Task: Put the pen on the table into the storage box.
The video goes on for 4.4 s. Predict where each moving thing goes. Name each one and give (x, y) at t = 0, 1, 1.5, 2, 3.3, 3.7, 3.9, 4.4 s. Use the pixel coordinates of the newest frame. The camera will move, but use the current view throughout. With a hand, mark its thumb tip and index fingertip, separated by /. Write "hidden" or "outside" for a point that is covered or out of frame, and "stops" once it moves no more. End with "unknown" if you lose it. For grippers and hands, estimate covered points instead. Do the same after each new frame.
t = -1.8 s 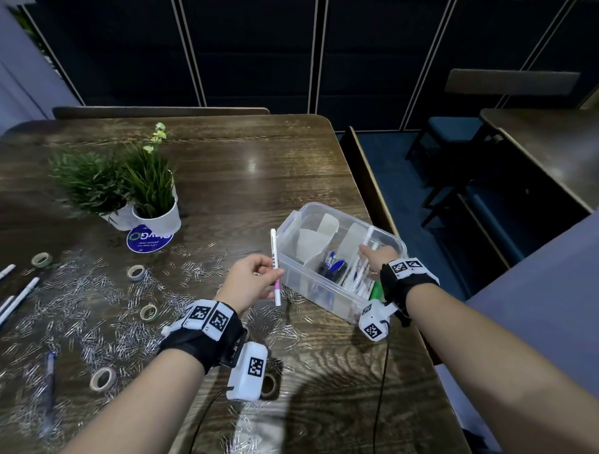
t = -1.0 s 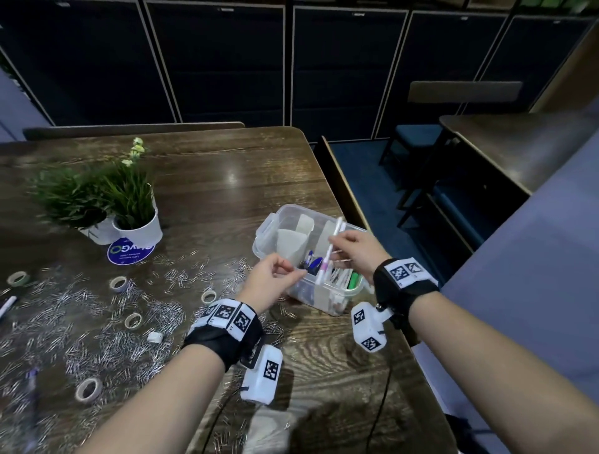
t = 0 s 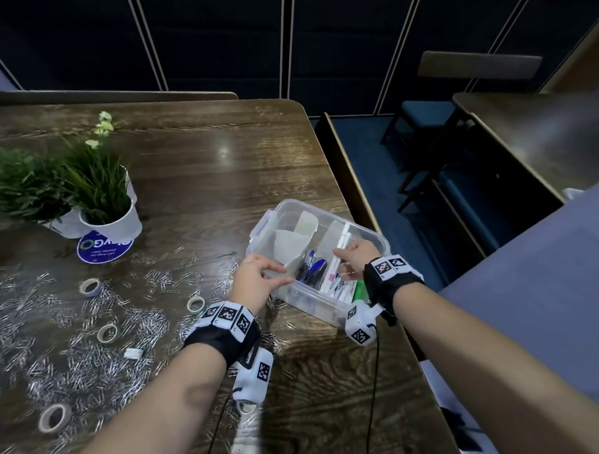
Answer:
bunch of three white pens: outside outside outside outside outside outside outside (10, 329)
left hand: (292, 277)/(285, 270) (119, 333)/(115, 325) outside outside outside outside outside outside
right hand: (333, 251)/(345, 254) (210, 255)/(220, 265) outside outside outside outside outside outside

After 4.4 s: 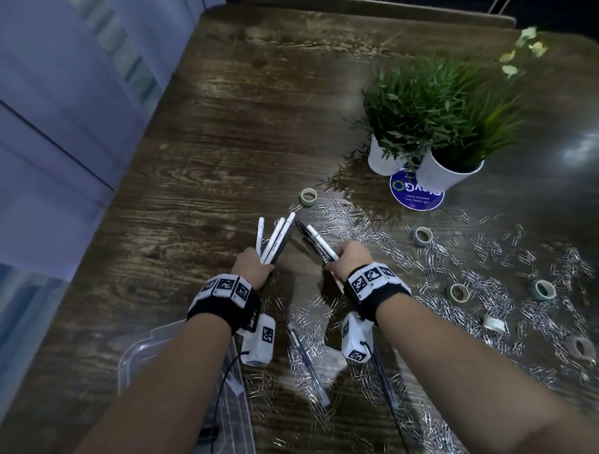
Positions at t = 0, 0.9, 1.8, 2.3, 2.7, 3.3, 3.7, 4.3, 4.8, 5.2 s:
bunch of three white pens: (271, 241) (294, 219) outside outside outside outside outside outside outside outside
bunch of white and black pens: (321, 247) (373, 250) outside outside outside outside hidden hidden hidden hidden
slim dark pen: (280, 249) (302, 239) outside outside outside outside outside outside outside hidden
left hand: (272, 265)/(257, 259) (292, 252)/(283, 251) outside outside outside outside outside outside outside outside
right hand: (327, 267)/(331, 265) (368, 266)/(369, 263) outside outside outside outside outside outside outside outside

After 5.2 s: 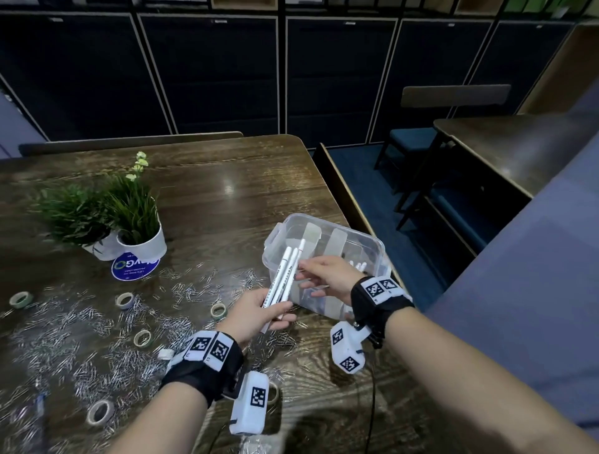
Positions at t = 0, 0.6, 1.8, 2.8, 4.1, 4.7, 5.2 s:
bunch of three white pens: (284, 279) (265, 279) (253, 282) hidden hidden hidden hidden
clear pen with blue cap: (40, 421) (40, 421) (40, 421) (40, 421) (40, 421) (22, 442) outside
left hand: (290, 304)/(289, 299) (273, 291)/(274, 298) (251, 287)/(265, 288) (258, 297)/(260, 296) outside outside outside
right hand: (298, 260)/(296, 269) (353, 249)/(357, 250) (353, 237)/(356, 244) (358, 242)/(369, 240) outside/(22, 431) (4, 450)/(4, 449) outside

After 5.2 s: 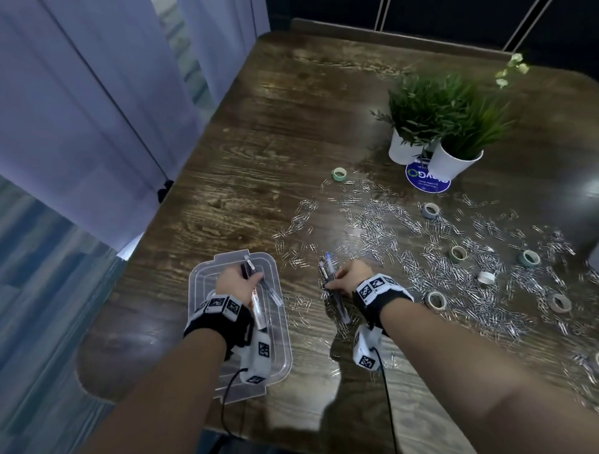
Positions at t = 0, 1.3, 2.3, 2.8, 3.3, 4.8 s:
clear pen with blue cap: (336, 284) (507, 273) outside outside hidden hidden
clear pen with dark grip: (332, 290) (494, 273) outside hidden hidden hidden
white marker with black cap: (255, 298) (399, 286) outside outside outside outside
clear pen with black tip: (264, 281) (402, 275) outside outside outside hidden
left hand: (261, 272)/(249, 277) (413, 262)/(406, 262) outside outside outside outside
right hand: (325, 285)/(335, 283) (496, 268)/(503, 270) outside outside outside outside

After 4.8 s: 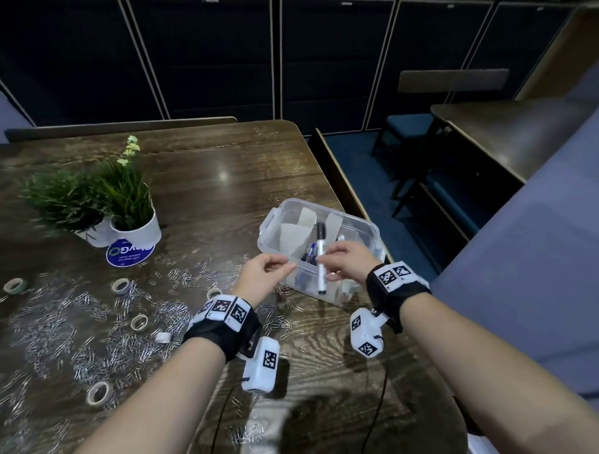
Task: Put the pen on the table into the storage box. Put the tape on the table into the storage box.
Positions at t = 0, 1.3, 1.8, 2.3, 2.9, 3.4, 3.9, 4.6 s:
cream tape roll: (99, 394) (99, 394) (99, 394) (99, 395) (108, 385) (137, 322) hidden hidden
white tape roll: outside outside outside outside outside outside outside (55, 298)
left hand: (293, 263)/(287, 259) (214, 313)/(213, 314) (16, 437)/(12, 433) outside outside outside outside (9, 296)/(17, 299)
right hand: (317, 261)/(321, 258) (274, 252)/(281, 249) (79, 368)/(110, 347) (60, 407)/(97, 377) (79, 409)/(98, 386) (104, 333)/(118, 331) (124, 329)/(136, 316) (147, 307)/(152, 303)

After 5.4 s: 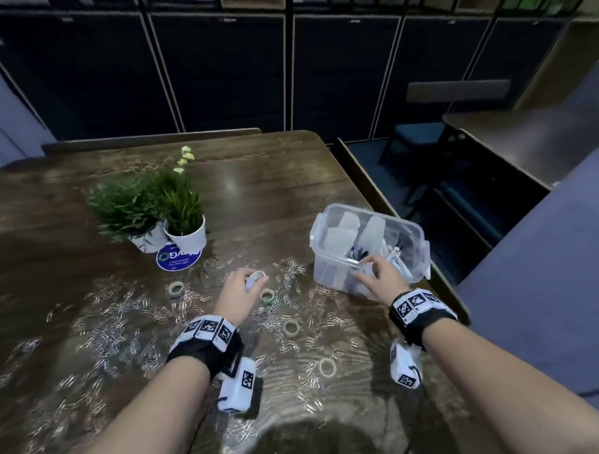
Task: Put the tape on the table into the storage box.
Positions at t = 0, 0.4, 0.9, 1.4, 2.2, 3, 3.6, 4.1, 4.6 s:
clear plastic storage box: (368, 251) (362, 252) (377, 251) (386, 254) (406, 276) (406, 274) (410, 271) (421, 268) (421, 268)
cream tape roll: (367, 269) (415, 255) (431, 245) (443, 263) (438, 274) (429, 272) (458, 261) (456, 274) hidden
white tape roll: (253, 281) (339, 268) (366, 253) (387, 284) (384, 289) (383, 281) (395, 280) (394, 276) (400, 270)
pale green tape roll: (258, 276) (338, 267) hidden hidden (380, 287) (377, 280) (390, 280) (390, 276) (395, 270)
left hand: (266, 277)/(255, 273) (350, 263)/(339, 263) (377, 251)/(367, 248) (400, 289)/(386, 277) (395, 294)/(379, 283) (392, 285)/(376, 272) (404, 286)/(391, 274) (404, 281)/(392, 270) (408, 277)/(398, 258)
right hand: (352, 271)/(362, 266) (400, 253)/(408, 253) (412, 247)/(422, 245) (424, 268)/(431, 265) (422, 281)/(427, 276) (409, 282)/(417, 270) (438, 268)/(447, 262) (435, 286)/(437, 276) (431, 267)/(434, 268)

